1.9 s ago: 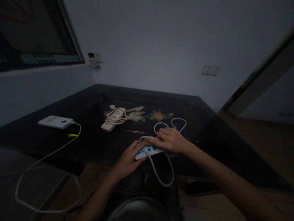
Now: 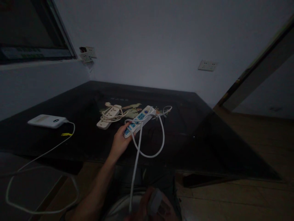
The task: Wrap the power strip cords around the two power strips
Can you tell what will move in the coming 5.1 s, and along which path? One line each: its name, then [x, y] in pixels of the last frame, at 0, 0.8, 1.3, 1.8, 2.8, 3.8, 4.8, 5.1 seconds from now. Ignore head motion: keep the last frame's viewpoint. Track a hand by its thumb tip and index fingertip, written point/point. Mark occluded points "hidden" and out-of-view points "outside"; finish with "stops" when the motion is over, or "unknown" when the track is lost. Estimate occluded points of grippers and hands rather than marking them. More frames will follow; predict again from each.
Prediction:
white power strip with blue sockets and cord: [139, 122] [145, 133] [149, 140] [151, 141] [149, 132] [140, 134] [123, 128] [126, 130]
left hand: [135, 133]/[132, 122] [136, 146]/[133, 133] [138, 153]/[137, 139] [138, 154]/[138, 141] [140, 148]/[129, 137] [142, 153]/[136, 132] [123, 138]/[120, 129] [124, 138]/[123, 131]

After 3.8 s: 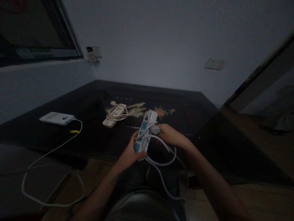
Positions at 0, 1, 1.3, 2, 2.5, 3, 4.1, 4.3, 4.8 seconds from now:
white power strip with blue sockets and cord: [145, 133] [129, 126] [131, 128] [132, 127] [132, 127] [133, 128] [175, 158] [172, 162] [163, 159]
left hand: [148, 151]/[141, 131] [128, 136]/[126, 128] [129, 136]/[128, 130] [129, 134]/[128, 129] [130, 135]/[129, 129] [130, 135]/[128, 128] [156, 177]/[161, 147] [153, 178]/[162, 155] [149, 169]/[146, 137]
right hand: [159, 135]/[153, 138] [198, 121]/[192, 131] [229, 128]/[224, 143] unknown

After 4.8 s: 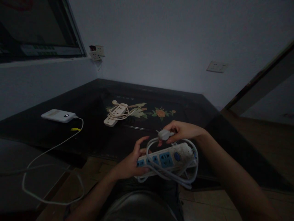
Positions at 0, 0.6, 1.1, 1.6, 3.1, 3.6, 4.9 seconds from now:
white power strip with blue sockets and cord: [164, 161] [153, 142] [140, 132] [151, 141] [154, 141] [155, 143] [162, 147]
left hand: [150, 170]/[148, 137] [144, 154]/[139, 136] [135, 141]/[129, 130] [141, 149]/[144, 139] [145, 149]/[149, 139] [145, 148]/[151, 140] [146, 156]/[153, 148]
right hand: [168, 146]/[160, 144] [178, 119]/[175, 116] [211, 133]/[202, 125] [153, 131]/[149, 121] [158, 119]/[151, 113] [152, 132]/[148, 128] [150, 139]/[143, 138]

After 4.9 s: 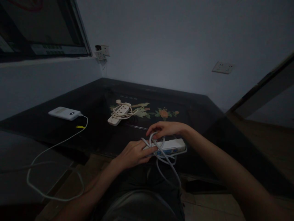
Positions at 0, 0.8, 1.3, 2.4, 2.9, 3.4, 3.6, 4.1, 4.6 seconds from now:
white power strip with blue sockets and cord: [165, 148] [159, 152] [161, 152] [166, 153] [170, 161] [166, 156] [159, 147] [144, 131] [141, 132]
left hand: [149, 156]/[156, 148] [145, 159]/[146, 148] [147, 158]/[150, 148] [149, 160]/[152, 149] [152, 167]/[155, 147] [146, 169]/[143, 145] [147, 161]/[141, 141] [139, 141]/[133, 130] [137, 137]/[131, 126]
right hand: [154, 140]/[147, 138] [150, 136]/[146, 135] [149, 138]/[143, 136] [155, 146]/[147, 136] [152, 137]/[148, 134] [164, 120]/[161, 117] [168, 119]/[167, 115] [182, 133]/[181, 131] [187, 143]/[185, 141]

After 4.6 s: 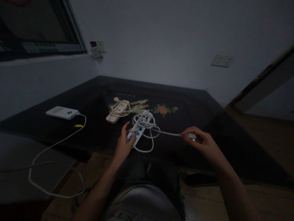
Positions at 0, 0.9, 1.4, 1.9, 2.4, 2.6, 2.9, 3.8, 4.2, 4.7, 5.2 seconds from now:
left hand: [135, 133]/[129, 123] [135, 132]/[134, 125] [141, 151]/[137, 125] [143, 143]/[139, 130] [137, 144]/[141, 139] [135, 144]/[138, 135] [134, 142]/[135, 135] [133, 144]/[134, 139] [134, 143]/[134, 139] [134, 142]/[135, 139] [134, 143]/[137, 138]
right hand: [184, 138]/[183, 136] [163, 138]/[162, 129] [158, 112]/[155, 109] [147, 128]/[146, 124] [144, 130]/[140, 123] [143, 134]/[140, 126] [141, 136]/[138, 133] [139, 152]/[136, 139] [139, 146]/[138, 141] [138, 146]/[139, 147] [141, 146]/[138, 142]

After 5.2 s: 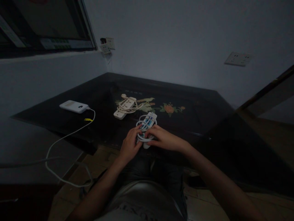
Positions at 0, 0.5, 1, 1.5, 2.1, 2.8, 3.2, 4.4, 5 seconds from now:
white power strip with blue sockets and cord: [146, 126] [146, 127] [148, 126] [147, 126] [147, 126] [146, 114] [143, 111] [141, 115] [139, 116]
left hand: [141, 140]/[143, 134] [140, 140]/[142, 128] [143, 142]/[149, 138] [145, 141]/[152, 137] [145, 142]/[152, 136] [138, 124]/[146, 120] [136, 121]/[142, 117] [134, 128]/[146, 117] [168, 115]/[172, 117]
right hand: [148, 143]/[145, 139] [151, 143]/[151, 140] [149, 147]/[150, 142] [149, 144]/[153, 143] [154, 154]/[151, 150] [152, 138]/[147, 135] [161, 139]/[157, 138] [169, 135]/[165, 132] [170, 111]/[164, 115]

